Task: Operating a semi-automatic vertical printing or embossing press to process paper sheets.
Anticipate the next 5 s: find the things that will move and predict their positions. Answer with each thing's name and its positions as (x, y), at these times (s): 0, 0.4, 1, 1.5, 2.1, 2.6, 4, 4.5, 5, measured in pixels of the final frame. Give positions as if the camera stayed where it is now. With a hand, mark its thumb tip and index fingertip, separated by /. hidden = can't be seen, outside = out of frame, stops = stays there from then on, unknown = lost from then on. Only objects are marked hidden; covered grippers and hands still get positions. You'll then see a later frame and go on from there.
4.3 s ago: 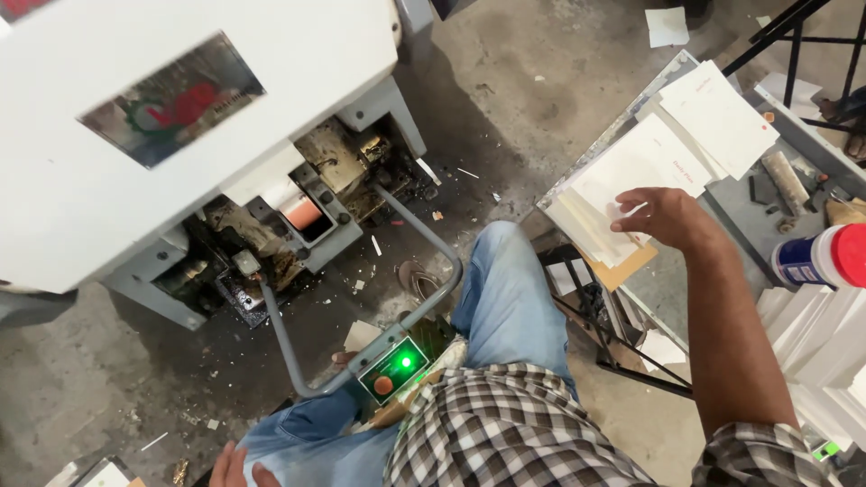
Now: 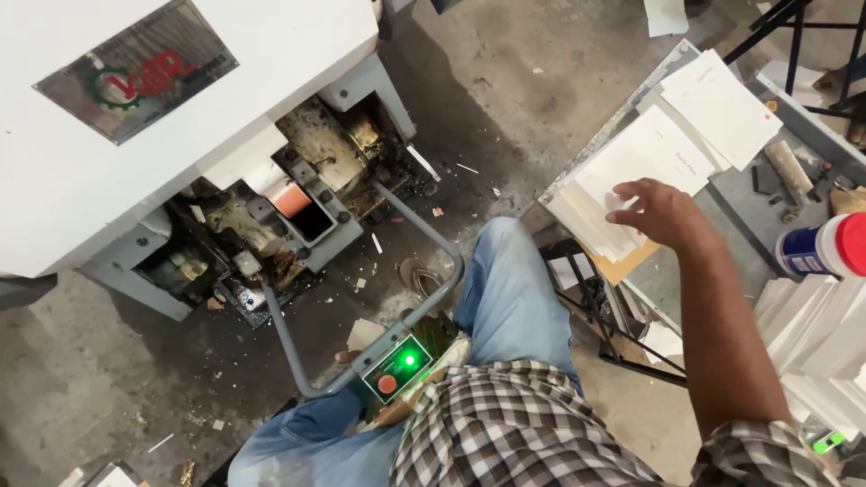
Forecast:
white printed sheet with red dot: hidden hidden (287, 234) (278, 246) outside outside hidden hidden hidden
white printed sheet with red dot: (641, 165) (639, 166) (650, 164) (628, 115) (343, 234) (314, 227) hidden hidden hidden
white printed sheet with red dot: hidden hidden hidden (642, 180) (642, 180) (642, 180) (642, 180) (645, 162) (644, 169)
right hand: (609, 219)/(620, 195) (614, 221)/(625, 197) (634, 210)/(630, 195) (633, 146)/(629, 134) (395, 266)/(365, 256) (365, 249)/(340, 245) (517, 194)/(512, 188) (606, 216)/(621, 186) (618, 217)/(625, 189)

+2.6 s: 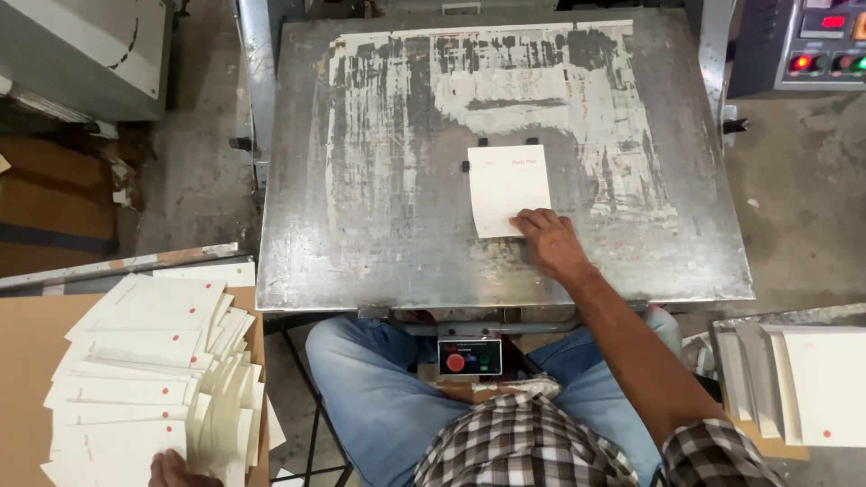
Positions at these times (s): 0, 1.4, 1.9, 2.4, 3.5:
white printed sheet with red dot: (119, 455) hidden hidden hidden (124, 423)
white printed sheet with red dot: (829, 387) (829, 387) (844, 370) (835, 374) outside
right hand: (534, 239)/(517, 220) (720, 304)/(719, 295) (779, 387)/(819, 375) (791, 397)/(815, 380) outside

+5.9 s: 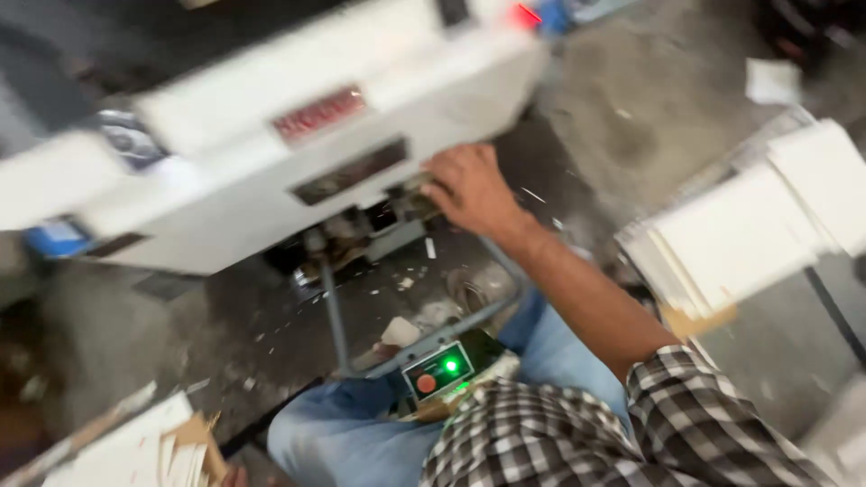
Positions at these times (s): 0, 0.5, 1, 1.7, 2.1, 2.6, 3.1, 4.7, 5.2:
white printed sheet with red dot: hidden hidden hidden (366, 214) (385, 229) (70, 418) outside hidden hidden
white printed sheet with red dot: (737, 233) (740, 233) (733, 231) (744, 214) (727, 165) (429, 226) (402, 217) hidden hidden
white printed sheet with red dot: hidden hidden hidden hidden (728, 252) (728, 252) (728, 252) (728, 252) (738, 233)
right hand: (430, 191)/(428, 167) (676, 258)/(692, 247) (692, 268)/(695, 250) (743, 255)/(739, 253) (718, 216)/(717, 216) (467, 269)/(442, 251) (439, 249)/(417, 238) (650, 233)/(653, 228) (696, 279)/(712, 256)

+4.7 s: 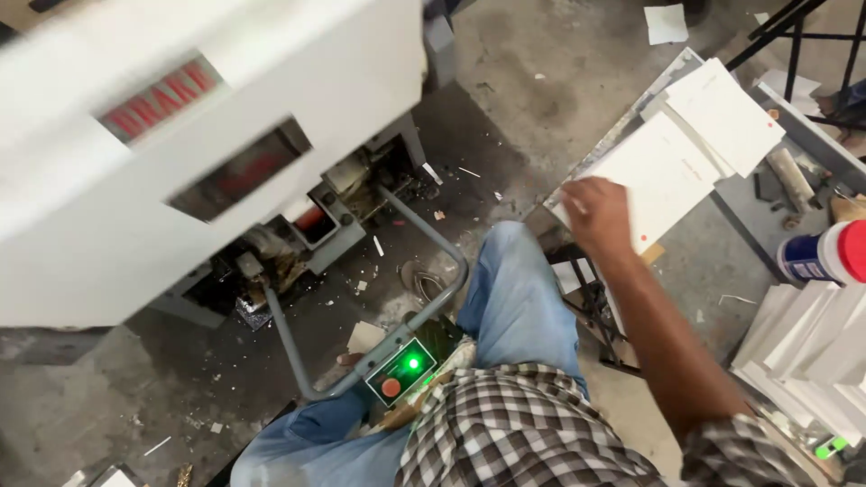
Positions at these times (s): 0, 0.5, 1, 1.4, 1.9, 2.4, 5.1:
white printed sheet with red dot: (647, 179) (645, 173) (642, 176) (666, 172) (691, 146) (376, 207) hidden
right hand: (555, 197)/(558, 191) (611, 229)/(621, 204) (619, 229)/(622, 206) (641, 224)/(637, 212) (677, 164)/(672, 165) (419, 235)/(398, 223) (590, 200)/(590, 184)

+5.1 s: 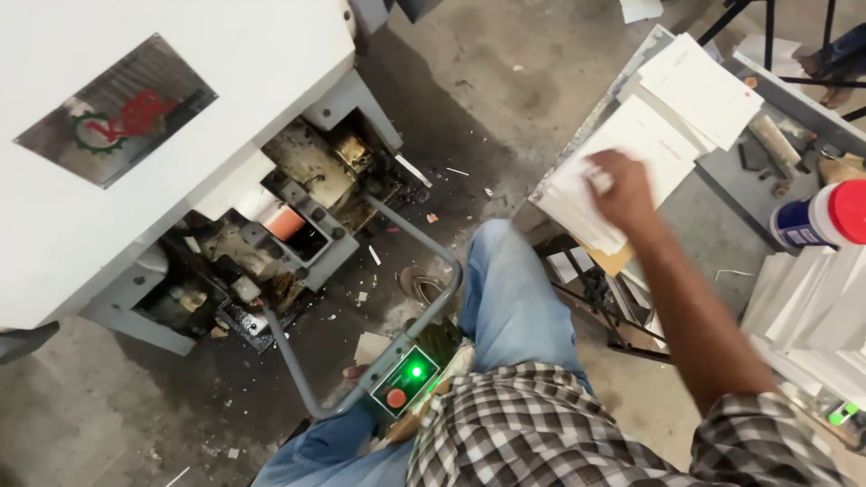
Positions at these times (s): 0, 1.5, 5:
right hand: (584, 177)/(583, 161) (596, 218)/(615, 174) unknown

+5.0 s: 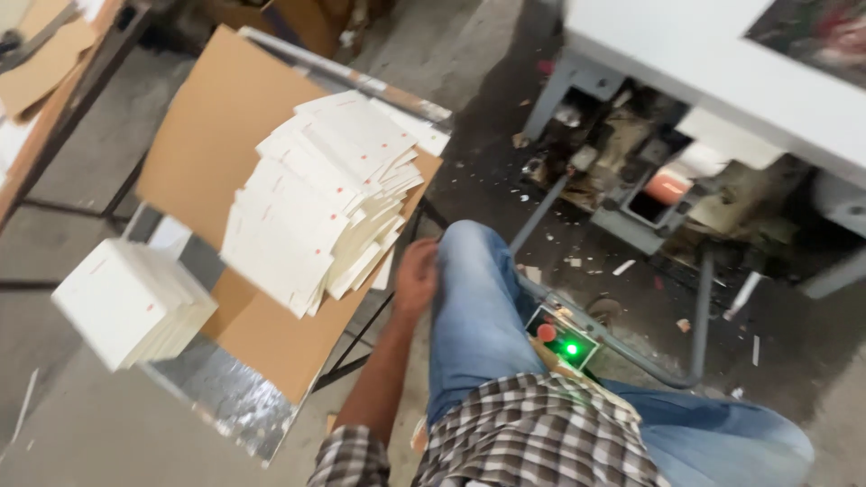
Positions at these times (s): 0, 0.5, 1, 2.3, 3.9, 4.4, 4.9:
white printed sheet with red dot: hidden outside (655, 253) (691, 230) hidden hidden hidden
left hand: (431, 264)/(435, 248) (395, 377)/(395, 366) (391, 363)/(392, 352) (417, 360)/(410, 356) unknown

